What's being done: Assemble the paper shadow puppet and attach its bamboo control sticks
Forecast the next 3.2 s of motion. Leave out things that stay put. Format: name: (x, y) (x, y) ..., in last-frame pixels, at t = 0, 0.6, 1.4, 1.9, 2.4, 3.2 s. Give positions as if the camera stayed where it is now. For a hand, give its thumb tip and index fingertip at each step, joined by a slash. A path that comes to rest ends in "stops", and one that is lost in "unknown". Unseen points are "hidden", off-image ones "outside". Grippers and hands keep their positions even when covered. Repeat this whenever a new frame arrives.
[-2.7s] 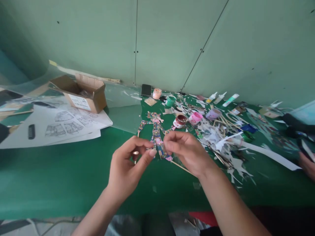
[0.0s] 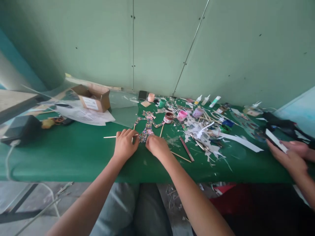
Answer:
thin bamboo stick: (120, 136) (128, 143) (124, 142) (125, 143) (125, 142) outside
left hand: (137, 136)/(138, 138) (147, 148)/(148, 144) (143, 146)/(143, 146) (145, 147)/(146, 145) (143, 146)/(145, 146) outside
right hand: (149, 142)/(147, 143) (145, 148)/(153, 145) (142, 147)/(145, 149) (145, 144)/(148, 149) (142, 146)/(146, 150) outside

